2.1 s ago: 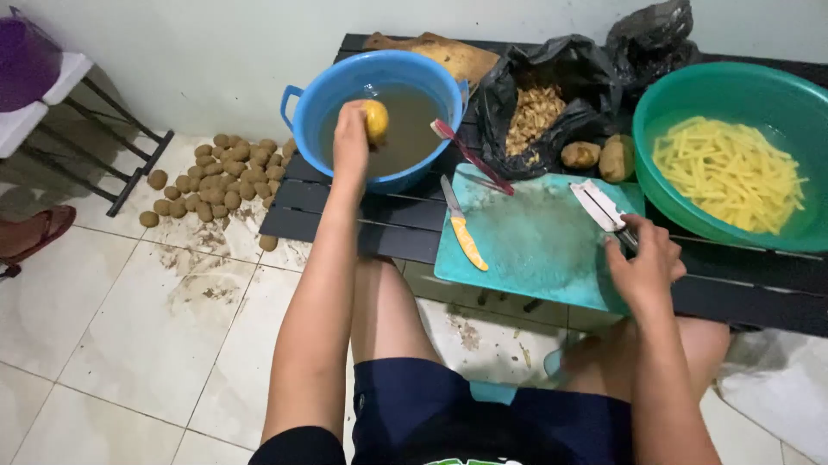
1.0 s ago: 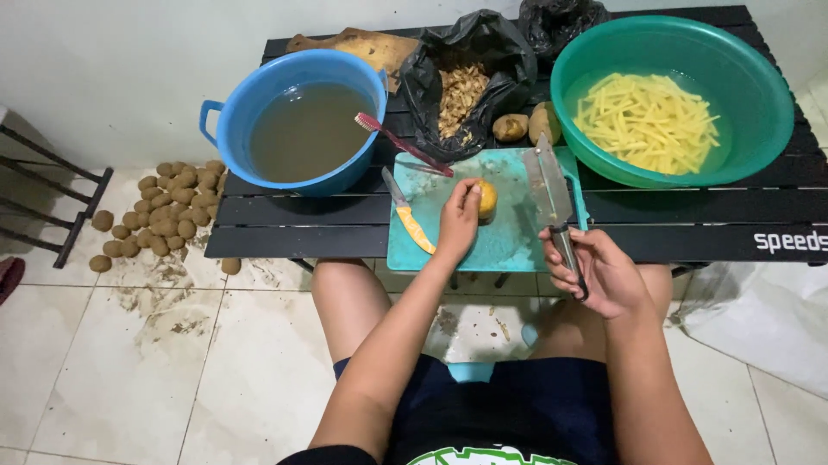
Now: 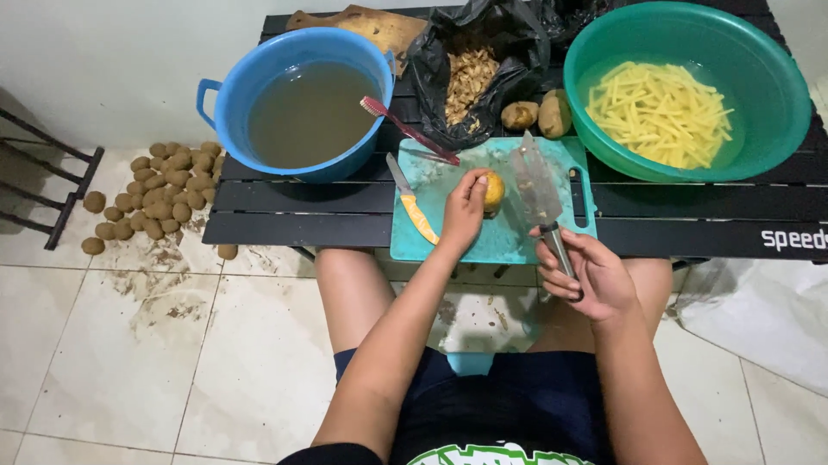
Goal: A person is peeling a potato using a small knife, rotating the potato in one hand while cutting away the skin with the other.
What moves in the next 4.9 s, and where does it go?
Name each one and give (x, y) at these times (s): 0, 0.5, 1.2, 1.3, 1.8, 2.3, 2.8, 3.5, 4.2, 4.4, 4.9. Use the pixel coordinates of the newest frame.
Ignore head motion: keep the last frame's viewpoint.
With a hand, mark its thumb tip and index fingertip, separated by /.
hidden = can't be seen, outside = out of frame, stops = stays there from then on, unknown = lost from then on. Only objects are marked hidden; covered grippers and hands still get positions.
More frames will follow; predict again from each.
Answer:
small yellow potato: (490, 190) (488, 187) (480, 191) (477, 190) (464, 188) (466, 186) (464, 198) (464, 196) (467, 194) (469, 195) (485, 200)
black-handled peeler knife: (546, 217) (541, 212) (523, 206) (522, 205) (499, 219) (490, 223) (491, 212) (498, 216) (507, 223) (507, 223) (510, 184)
left hand: (482, 177)/(492, 172) (478, 177)/(490, 173) (457, 176)/(474, 172) (452, 174)/(473, 162) (446, 174)/(466, 176) (444, 173)/(461, 174) (449, 175)/(460, 172) (446, 177)/(465, 178) (449, 178)/(466, 177) (450, 178)/(468, 179) (461, 181)/(480, 183)
right hand: (565, 234)/(542, 239) (553, 238)/(547, 219) (533, 234)/(540, 218) (528, 235)/(537, 218) (509, 241)/(514, 231) (497, 241)/(505, 233) (499, 230)/(508, 221) (506, 235)/(512, 228) (515, 244)/(520, 235) (514, 242)/(520, 234) (518, 204)/(523, 198)

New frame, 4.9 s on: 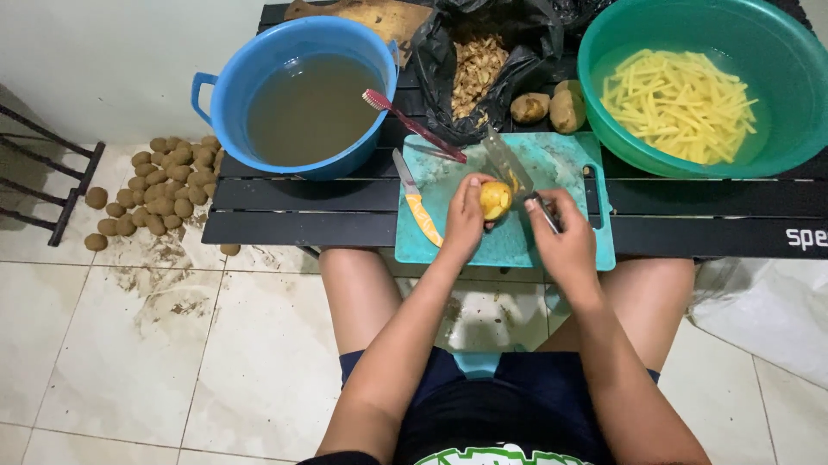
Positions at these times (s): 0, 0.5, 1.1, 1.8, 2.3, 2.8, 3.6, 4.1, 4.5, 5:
small yellow potato: (494, 199) (476, 193) (482, 190) (473, 183) (473, 186) (488, 199) (475, 191) (471, 201) (489, 207) (470, 195)
black-handled peeler knife: (521, 183) (514, 222) (525, 193) (497, 227) (497, 219) (518, 184) (500, 223) (500, 210) (511, 186) (520, 188)
left hand: (469, 179)/(489, 181) (457, 177)/(477, 175) (467, 177)/(479, 175) (451, 175)/(482, 179) (450, 176)/(466, 168) (468, 185)/(485, 186) (451, 180)/(464, 187) (458, 183)/(468, 183) (473, 186)/(484, 188) (454, 181)/(472, 187)
right hand: (530, 205)/(535, 198) (523, 245)/(529, 235) (532, 216)/(537, 210) (506, 248)/(515, 237) (508, 238)/(514, 228) (528, 204)/(534, 196) (510, 242)/(516, 233) (507, 231)/(513, 223) (524, 205)/(527, 197) (525, 205)/(532, 200)

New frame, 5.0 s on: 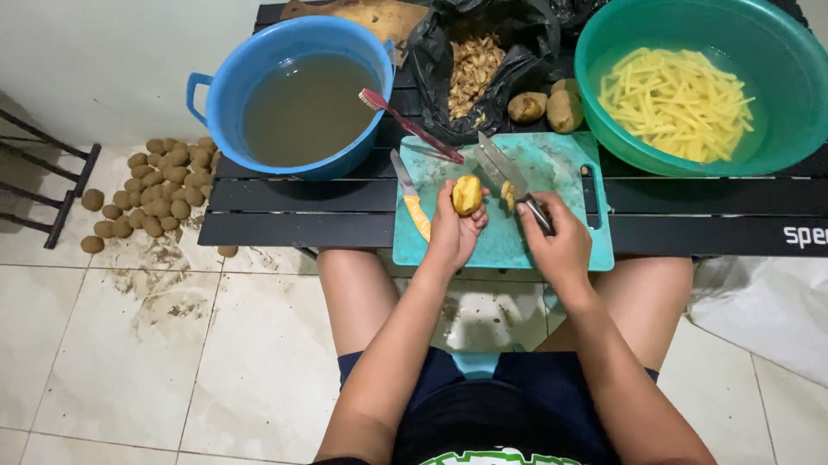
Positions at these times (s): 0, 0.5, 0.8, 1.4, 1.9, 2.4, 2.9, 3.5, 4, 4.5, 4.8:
small yellow potato: (467, 195) (466, 195) (467, 192) (468, 199) (465, 188) (477, 202) (465, 194) (471, 202) (488, 204) (470, 197) (467, 197)
black-handled peeler knife: (517, 187) (513, 187) (513, 188) (504, 211) (496, 216) (509, 204) (502, 216) (505, 212) (515, 199) (509, 208) (500, 214)
left hand: (451, 180)/(469, 187) (448, 181)/(470, 188) (451, 181)/(458, 186) (456, 183)/(456, 189) (442, 177)/(451, 190) (465, 185)/(467, 185) (443, 181)/(456, 185) (459, 187)/(461, 188) (471, 193)/(477, 186) (453, 183)/(465, 174) (449, 182)/(460, 183)
right hand: (522, 205)/(529, 200) (517, 206)/(528, 197) (519, 208)/(529, 199) (514, 232)/(519, 220) (507, 233)/(514, 222) (518, 225)/(523, 215) (513, 230)/(517, 220) (514, 229)/(519, 222) (524, 217)/(528, 211) (517, 227)/(523, 218) (512, 230)/(517, 219)

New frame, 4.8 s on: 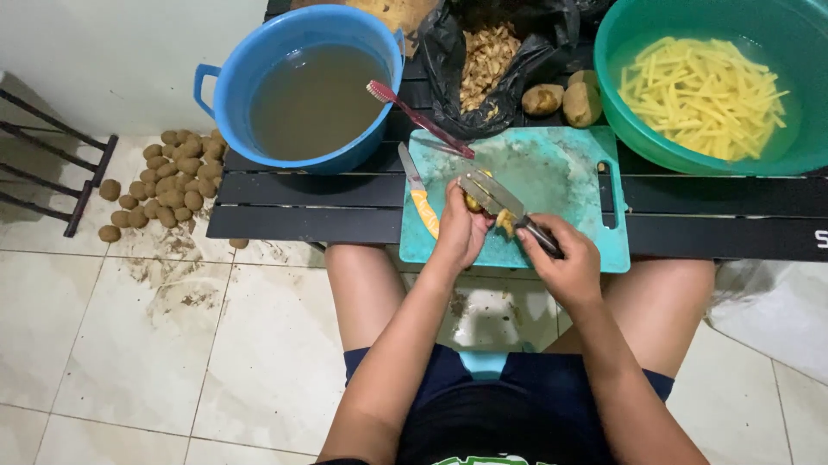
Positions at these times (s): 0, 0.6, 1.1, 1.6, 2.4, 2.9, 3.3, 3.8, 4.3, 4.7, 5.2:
small yellow potato: (477, 194) (476, 193) (477, 193) (484, 201) (503, 206) (489, 198) (477, 187) (475, 195) (491, 200) (484, 195) (477, 197)
black-handled peeler knife: (511, 213) (510, 213) (511, 212) (517, 211) (528, 196) (523, 204) (511, 211) (514, 209) (523, 200) (525, 202) (515, 208)
left hand: (459, 178)/(471, 180) (456, 186)/(465, 187) (462, 187)/(468, 187) (474, 190)/(476, 186) (489, 196)/(496, 188) (475, 183)/(475, 179) (453, 177)/(464, 178) (456, 188)/(461, 180) (476, 185)/(481, 179) (468, 182)/(477, 173) (460, 180)/(469, 167)
right hand: (523, 230)/(529, 219) (520, 232)/(528, 222) (519, 233)/(529, 222) (525, 228)/(531, 221) (538, 214)/(540, 209) (531, 223)/(534, 215) (523, 229)/(526, 221) (522, 229)/(530, 221) (527, 221)/(535, 215) (533, 222)/(540, 214) (523, 228)/(529, 222)

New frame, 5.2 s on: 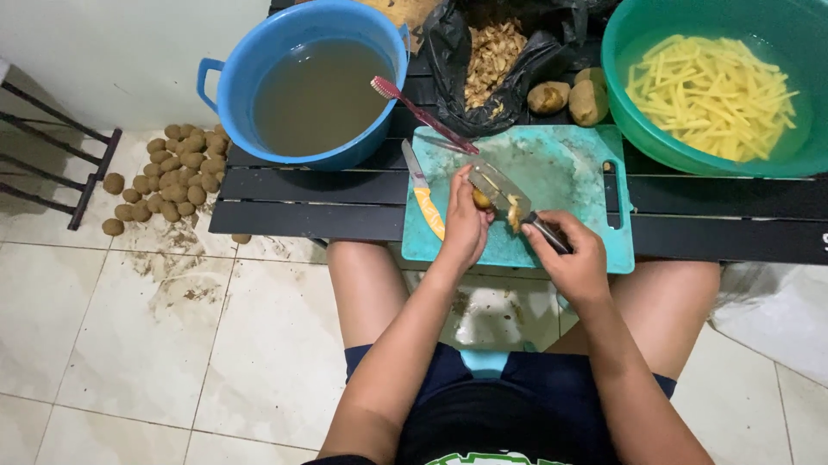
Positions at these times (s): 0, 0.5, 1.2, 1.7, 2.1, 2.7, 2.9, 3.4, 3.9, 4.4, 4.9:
small yellow potato: (481, 195) (504, 202) (483, 197) (494, 201) (504, 204) (488, 196) (488, 196) (485, 194) (512, 205) (478, 182) (480, 193)
black-handled peeler knife: (520, 207) (533, 195) (522, 213) (527, 207) (532, 203) (527, 206) (524, 212) (522, 212) (538, 195) (515, 216) (518, 211)
left hand: (465, 178)/(473, 165) (484, 189)/(496, 180) (465, 182)/(476, 173) (473, 187)/(483, 184) (483, 185)/(495, 190) (470, 178)/(485, 178) (475, 179)/(485, 173) (470, 178)/(485, 176) (500, 189)/(510, 186) (455, 177)/(486, 176) (465, 180)/(493, 171)
right hand: (527, 227)/(534, 221) (541, 217)/(547, 212) (529, 233)/(536, 224) (534, 226)/(540, 221) (536, 222)/(544, 219) (532, 228)/(541, 221) (531, 231)/(540, 224) (528, 230)/(536, 226) (547, 215)/(549, 215) (520, 233)/(531, 226) (527, 228)/(531, 223)

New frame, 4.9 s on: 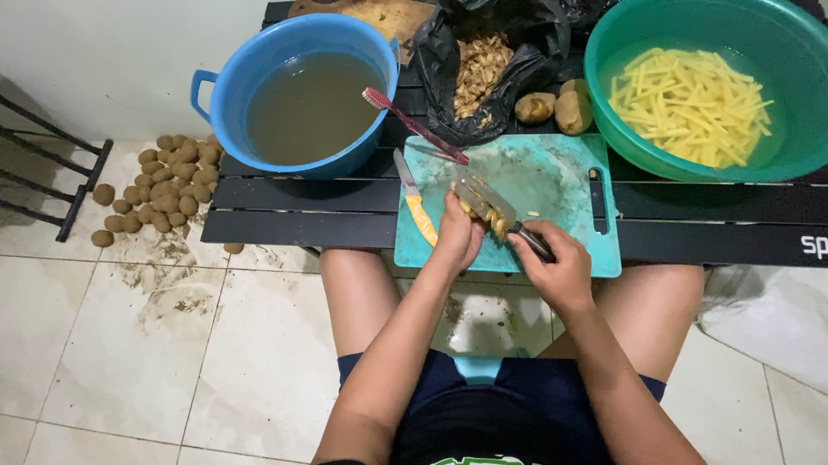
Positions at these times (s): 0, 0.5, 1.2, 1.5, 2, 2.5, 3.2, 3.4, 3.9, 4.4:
small yellow potato: (470, 200) (482, 203) (470, 187) (473, 193) (481, 204) (483, 195) (473, 191) (475, 197) (488, 207) (502, 211)
black-handled peeler knife: (506, 217) (520, 205) (502, 220) (506, 216) (513, 214) (528, 201) (507, 217) (508, 215) (514, 209) (524, 201)
left hand: (455, 188)/(482, 179) (464, 184)/(490, 193) (441, 180)/(480, 179) (446, 181)/(486, 178) (462, 185)/(496, 188) (466, 185)/(483, 174) (455, 182)/(467, 180) (458, 181)/(470, 176) (476, 188)/(474, 177) (486, 197)/(496, 196)
right hand: (516, 233)/(519, 228) (529, 223)/(534, 222) (512, 237)/(522, 231) (517, 235)/(524, 229) (522, 232)/(526, 230) (537, 221)/(542, 222) (515, 234)/(524, 230) (513, 236)/(523, 230) (522, 227)/(529, 232) (528, 221)/(536, 223)

